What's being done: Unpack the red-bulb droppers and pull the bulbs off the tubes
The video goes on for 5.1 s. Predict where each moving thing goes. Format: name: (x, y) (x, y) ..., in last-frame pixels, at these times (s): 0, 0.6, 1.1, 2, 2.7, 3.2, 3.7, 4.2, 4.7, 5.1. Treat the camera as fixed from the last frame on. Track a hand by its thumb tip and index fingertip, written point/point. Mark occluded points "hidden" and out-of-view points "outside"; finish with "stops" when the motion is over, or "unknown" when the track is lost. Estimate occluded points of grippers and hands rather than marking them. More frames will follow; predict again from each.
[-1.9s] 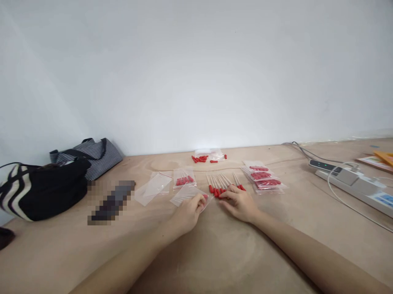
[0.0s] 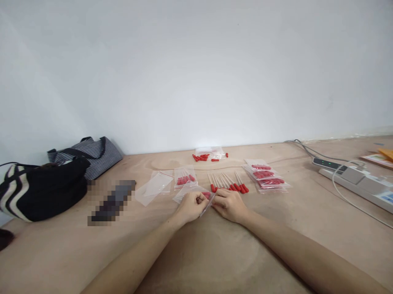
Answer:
clear zip bag: (191, 195) (191, 195) (191, 195) (192, 197) (196, 202) (195, 202) stops
bunch of red-bulb droppers: hidden hidden hidden hidden (200, 205) (199, 205) (199, 206) (200, 207) (205, 202) (235, 184)
left hand: (207, 201)/(205, 207) (208, 202)/(207, 207) (208, 201)/(208, 208) (203, 199)/(204, 207) (192, 209)/(193, 193) (192, 209)/(192, 198) (192, 209)/(193, 200) (193, 210)/(193, 200) (191, 209)/(192, 200) (188, 208)/(189, 199)
right hand: (214, 204)/(213, 206) (212, 196)/(215, 206) (212, 196)/(212, 205) (212, 205)/(213, 212) (212, 208)/(207, 199) (207, 212)/(206, 203) (204, 217)/(206, 202) (207, 214)/(206, 208) (208, 208)/(205, 201) (239, 186)/(237, 180)

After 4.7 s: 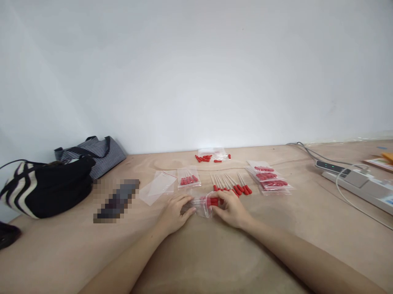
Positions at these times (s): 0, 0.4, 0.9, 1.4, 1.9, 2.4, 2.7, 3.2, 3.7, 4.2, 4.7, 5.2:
clear zip bag: (199, 205) (197, 204) (197, 204) (197, 203) (197, 203) (196, 203) (197, 203) (195, 204) (196, 205) (189, 207) (173, 194) (164, 186)
bunch of red-bulb droppers: (209, 202) (238, 184) (240, 183) (241, 183) (241, 186) (240, 186) (241, 187) (243, 186) (243, 186) hidden hidden hidden
pair of red-bulb droppers: (201, 200) (200, 200) (199, 201) (200, 200) (199, 200) (199, 200) (200, 200) (200, 202) (211, 205) (238, 184) (233, 184) hidden
left hand: (195, 209)/(195, 200) (192, 208)/(192, 199) (191, 207)/(192, 198) (191, 207)/(191, 198) (191, 207)/(191, 198) (191, 208)/(191, 198) (191, 207)/(192, 198) (189, 206)/(193, 199) (187, 206)/(187, 195) (180, 211)/(175, 194) (164, 187)/(164, 181) (170, 184)/(173, 181)
right hand: (212, 208)/(209, 201) (243, 186)/(241, 181) (246, 185)/(239, 182) (241, 183)/(239, 181) (239, 189)/(239, 185) (240, 193)/(236, 190) (236, 191)/(235, 193) (203, 207)/(203, 203) (215, 208)/(211, 207) (238, 183)/(232, 180) (223, 191)/(225, 192) (235, 188)/(236, 186)

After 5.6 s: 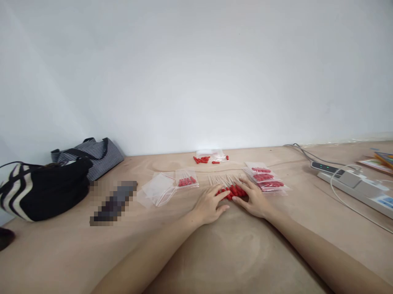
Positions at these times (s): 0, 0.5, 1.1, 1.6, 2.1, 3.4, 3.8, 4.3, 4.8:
clear zip bag: (187, 179) (187, 179) (188, 180) (193, 195) (191, 194) (191, 197) (190, 197) (190, 198) (190, 201)
left hand: (228, 208)/(230, 194) (220, 197)/(223, 191) (197, 188)/(198, 184) (200, 208)/(202, 202) (195, 204)/(196, 208) (202, 203)/(197, 210) (205, 201)/(202, 210) (205, 203)/(203, 209) (200, 205)/(199, 214)
right hand: (234, 198)/(233, 183) (240, 188)/(234, 185) (237, 186)/(234, 181) (231, 197)/(227, 193) (209, 202)/(203, 200) (207, 205)/(207, 208) (205, 197)/(208, 210) (208, 197)/(209, 211) (207, 203)/(207, 211)

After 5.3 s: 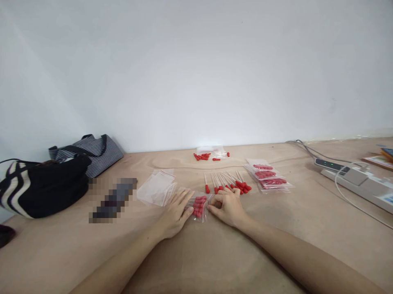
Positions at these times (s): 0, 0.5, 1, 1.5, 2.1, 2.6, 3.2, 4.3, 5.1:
bunch of red-bulb droppers: (196, 210) (197, 209) (198, 210) (201, 208) (226, 208) (234, 209) (240, 205) (216, 183) (217, 188)
left hand: (192, 207)/(195, 194) (194, 209)/(195, 194) (194, 209)/(196, 195) (194, 210)/(197, 195) (193, 210)/(196, 197) (192, 213)/(194, 198) (191, 213)/(192, 199) (187, 217)/(189, 203) (188, 217)/(191, 201)
right hand: (209, 205)/(212, 208) (200, 217)/(200, 208) (199, 220)/(203, 211) (202, 214)/(201, 209) (233, 213)/(231, 208) (236, 214)/(233, 208) (240, 209)/(240, 214) (214, 183)/(212, 184) (218, 192)/(215, 189)

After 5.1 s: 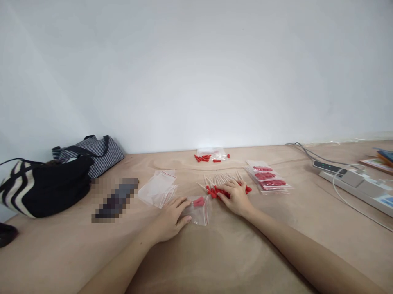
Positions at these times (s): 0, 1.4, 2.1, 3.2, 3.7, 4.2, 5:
clear zip bag: (197, 210) (202, 217) (204, 216) (168, 185) (169, 185) (169, 185) (169, 181)
pair of red-bulb droppers: (196, 203) (206, 217) (219, 216) (228, 184) (210, 185) (206, 189) hidden
left hand: (190, 217)/(193, 202) (195, 227)/(200, 209) (194, 217)/(204, 210) (166, 191)/(166, 179) (165, 184)/(168, 177) (173, 188)/(173, 178) (169, 185)/(173, 180)
right hand: (219, 193)/(216, 190) (207, 224)/(214, 215) (222, 221)/(224, 220) (230, 186)/(232, 194) (210, 186)/(212, 189) (206, 191)/(208, 191) (233, 199)/(231, 199)

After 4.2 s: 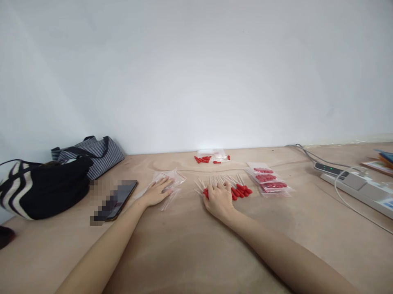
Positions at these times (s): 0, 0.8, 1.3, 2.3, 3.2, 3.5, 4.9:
clear zip bag of droppers: (262, 169) (262, 169) (262, 169) (259, 171) (213, 224) (207, 230) (206, 237)
left hand: (172, 190)/(173, 180) (168, 187)/(172, 182) (220, 209)/(212, 187) (208, 205)/(210, 187) (198, 203)/(204, 187) (210, 246)/(215, 211) (216, 216)/(218, 221)
right hand: (206, 193)/(208, 193) (233, 201)/(231, 201) (247, 185)/(248, 189) (259, 172)/(259, 172) (234, 209)/(232, 213) (231, 217)/(226, 217) (226, 223)/(220, 225)

